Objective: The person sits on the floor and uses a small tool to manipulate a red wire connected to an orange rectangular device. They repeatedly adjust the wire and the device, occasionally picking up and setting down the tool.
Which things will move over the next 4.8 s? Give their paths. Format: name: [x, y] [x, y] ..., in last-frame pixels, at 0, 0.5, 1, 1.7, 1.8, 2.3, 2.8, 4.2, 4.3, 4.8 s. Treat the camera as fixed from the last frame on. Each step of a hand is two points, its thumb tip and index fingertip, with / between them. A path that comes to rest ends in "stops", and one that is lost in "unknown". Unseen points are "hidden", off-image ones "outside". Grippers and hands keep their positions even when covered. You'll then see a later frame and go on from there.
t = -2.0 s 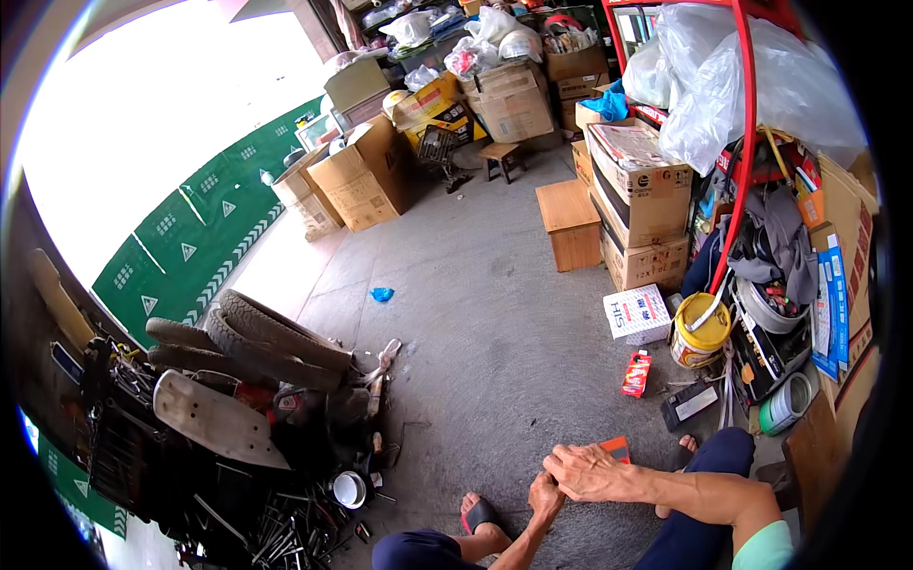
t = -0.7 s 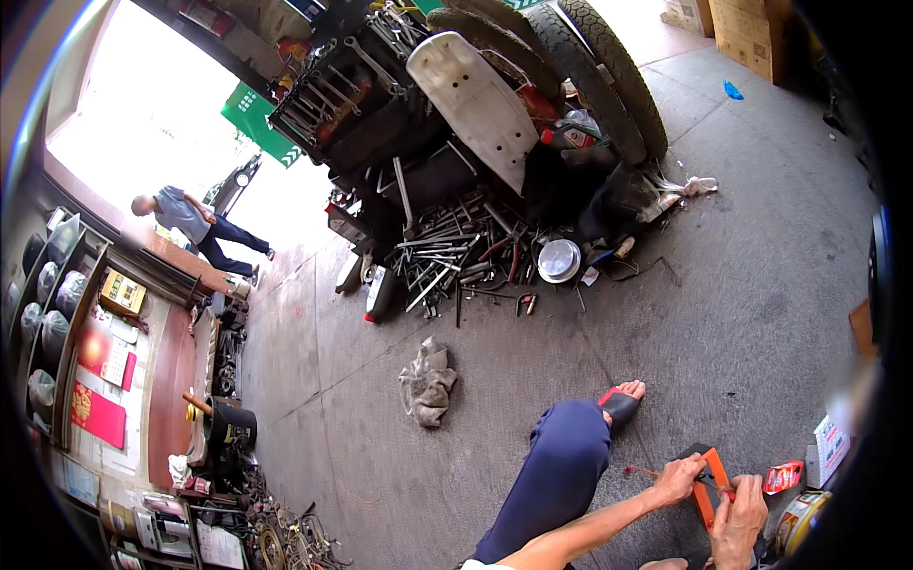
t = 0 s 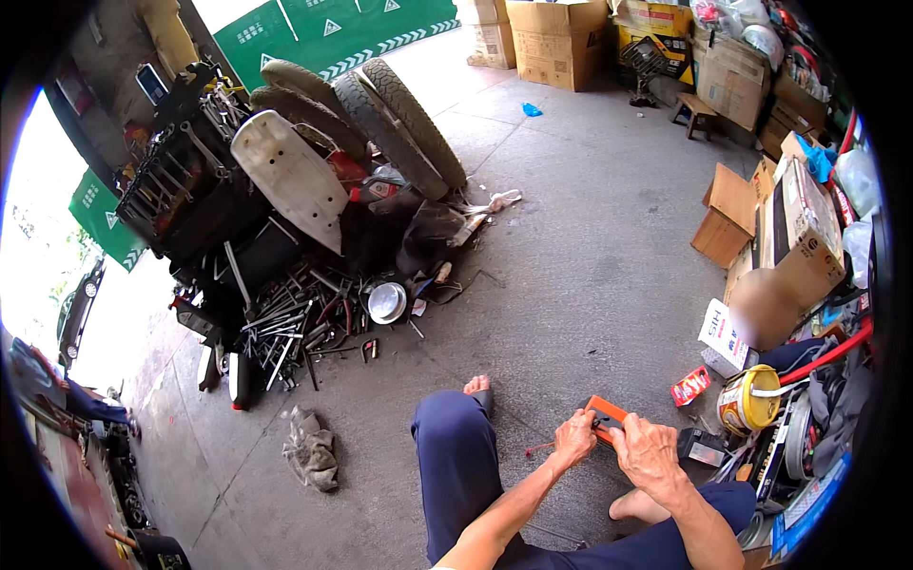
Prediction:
red-handled screwdriver: [619, 418] [614, 419] hidden hidden hidden hidden hidden [700, 382] [707, 381] [665, 416]
red wire with terminal caps: [545, 447] [543, 445] hidden hidden hidden hidden hidden [557, 410] [563, 405] [595, 428]
left hand: [591, 428]/[590, 422] [594, 427]/[587, 421] [591, 426]/[585, 420] [594, 421]/[593, 417] [595, 424]/[590, 417] [601, 404]/[599, 402] [595, 383]/[593, 381] [601, 392]/[601, 387] [606, 382]/[604, 378] [628, 389]/[628, 374]
right hand: [618, 435]/[629, 434] [617, 433]/[628, 427] [615, 426]/[626, 413] [607, 427]/[619, 414] [612, 427]/[622, 414] [599, 422]/[617, 415] [597, 420]/[615, 413] [761, 355]/[743, 367] [771, 353]/[751, 365] [641, 400]/[634, 391]

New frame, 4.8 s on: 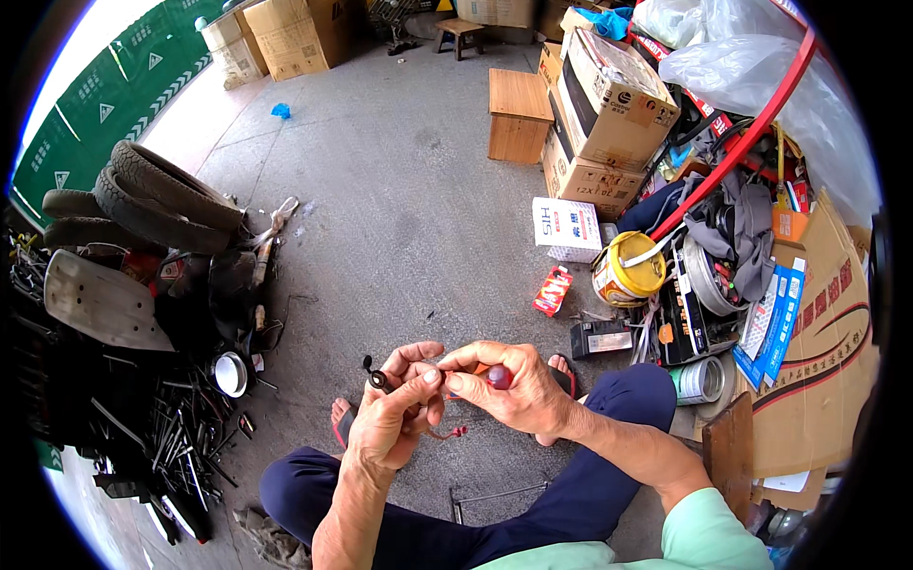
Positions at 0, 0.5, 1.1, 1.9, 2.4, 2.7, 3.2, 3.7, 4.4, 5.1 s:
red-handled screwdriver: [498, 376] [504, 377] [494, 399] [500, 376] [497, 372] [492, 375] [496, 363] [564, 334] [565, 329] [484, 380]
red wire with terminal caps: [425, 427] [434, 442] [456, 465] [434, 439] [448, 394] [437, 439] [431, 457] [428, 467] [433, 473] [421, 465]
left hand: [433, 373]/[433, 350] [447, 383]/[449, 366] [462, 422]/[474, 435] [450, 388]/[449, 379] [457, 391]/[454, 381] [456, 390]/[452, 382] [451, 392]/[450, 383] [444, 389]/[441, 382] [453, 395]/[450, 387] [444, 392]/[445, 390]
right hand: [454, 377]/[445, 369] [460, 390]/[451, 380] [449, 416]/[439, 403] [458, 378]/[459, 369] [459, 381]/[466, 375] [456, 380]/[465, 372] [460, 364]/[469, 359] [626, 242]/[603, 255] [630, 248]/[608, 255] [449, 388]/[486, 366]

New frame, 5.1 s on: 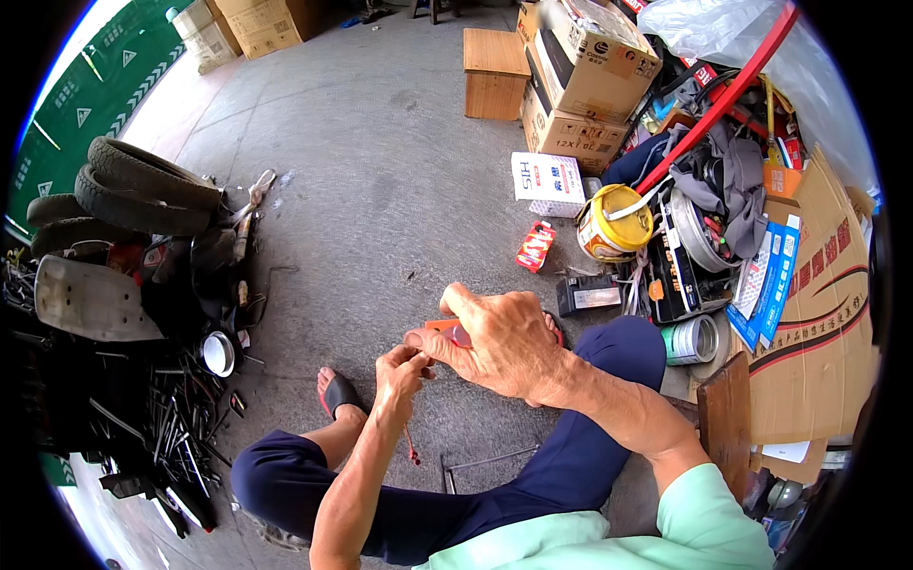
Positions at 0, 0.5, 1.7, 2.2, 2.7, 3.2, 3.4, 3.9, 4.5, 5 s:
red-handled screwdriver: [458, 335] [450, 342] [450, 347] [437, 348] hidden hidden hidden [437, 348] hidden hidden
red wire with terminal caps: [407, 430] [442, 425] [459, 422] [458, 423] stops
left hand: [426, 353]/[427, 350] [448, 357]/[449, 351] [449, 361]/[449, 355] stops
right hand: [419, 344]/[460, 320] [452, 350]/[468, 337] [461, 355]/[461, 328] [441, 354]/[446, 336] [432, 350]/[448, 333] stops

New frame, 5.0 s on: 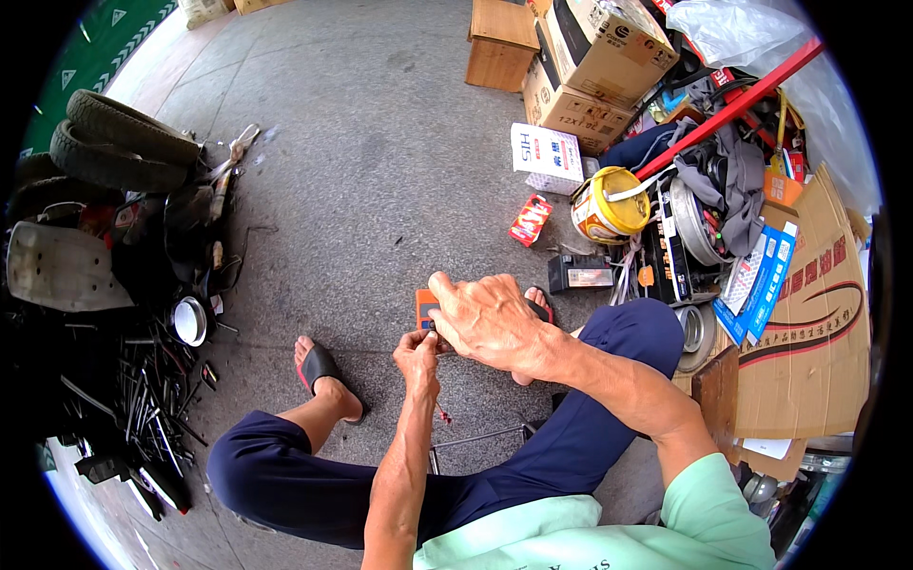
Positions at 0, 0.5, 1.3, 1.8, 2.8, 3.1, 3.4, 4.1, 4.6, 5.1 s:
red wire with terminal caps: [439, 406] [441, 401] [449, 392] [447, 377] [450, 352] [450, 352] [448, 346] [446, 337] [449, 343] [446, 351]
left hand: [433, 333]/[430, 332] [432, 334]/[426, 332] [430, 329]/[441, 335] [438, 337]/[449, 352] [457, 380]/[455, 380] [455, 381]/[451, 377] [458, 368]/[433, 336] [456, 369]/[440, 336] [456, 362]/[446, 346] [450, 364]/[446, 356]
right hand: [435, 315]/[451, 297] [437, 317]/[448, 298] [430, 319]/[443, 292] [445, 322]/[440, 303] [447, 304]/[457, 291] [439, 319]/[444, 303] [451, 317]/[458, 302] [447, 321]/[449, 301] [448, 321]/[461, 311] [440, 326]/[458, 316]

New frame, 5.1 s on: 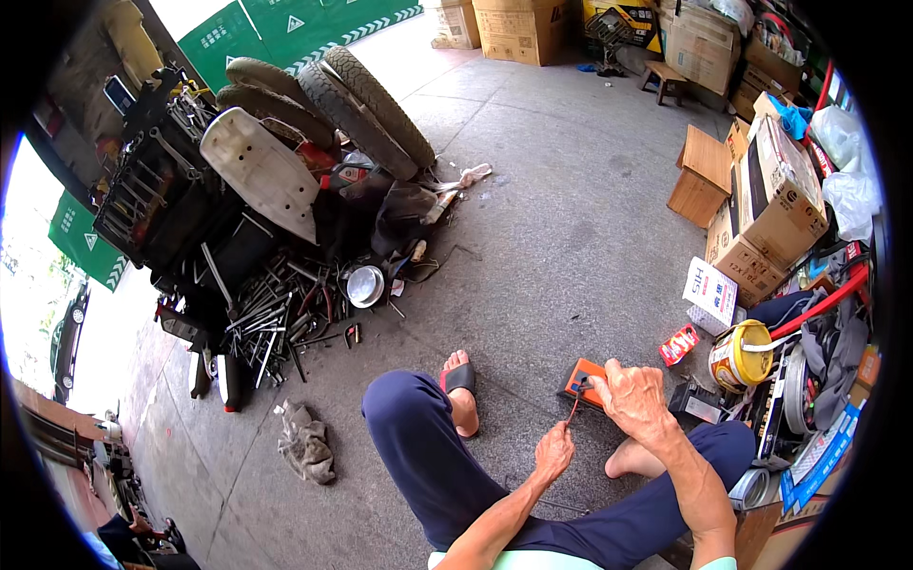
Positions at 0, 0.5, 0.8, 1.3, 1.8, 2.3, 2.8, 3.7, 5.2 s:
red wire with terminal caps: [569, 419] [569, 419] [568, 421] [568, 422] [566, 423] [564, 425] [564, 423] [556, 426] [543, 449]
left hand: [567, 431]/[566, 424] [568, 434]/[565, 426] [568, 435]/[565, 426] [568, 436]/[565, 427] [567, 438]/[564, 429] [562, 442]/[559, 434] [565, 430]/[563, 428] [558, 433]/[556, 431] [551, 415]/[552, 423]

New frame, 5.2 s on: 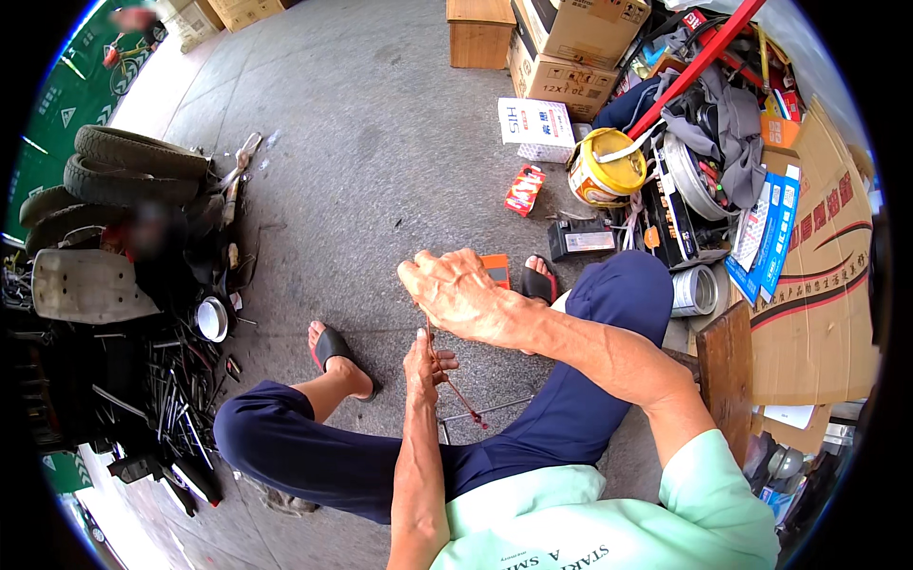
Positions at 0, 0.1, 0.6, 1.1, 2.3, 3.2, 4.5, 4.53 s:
red-handled screwdriver: hidden hidden hidden hidden [401, 304] [394, 296] [379, 299] [380, 299]
red wire with terminal caps: [441, 369] [438, 370] [437, 381] [443, 350] [422, 341] stops
left hand: [425, 334]/[436, 338] [422, 335]/[434, 338] [429, 335]/[440, 348] [434, 329]/[446, 338] [438, 321]/[413, 319] [409, 285]/[404, 279] [396, 285]/[392, 280] [397, 285]/[394, 280]
right hand: [421, 293]/[421, 280] [421, 295]/[419, 280] [416, 297]/[413, 287] [433, 302]/[433, 291] [387, 280]/[415, 275] [499, 221]/[502, 236] [513, 211]/[507, 230] [512, 217]/[507, 232]

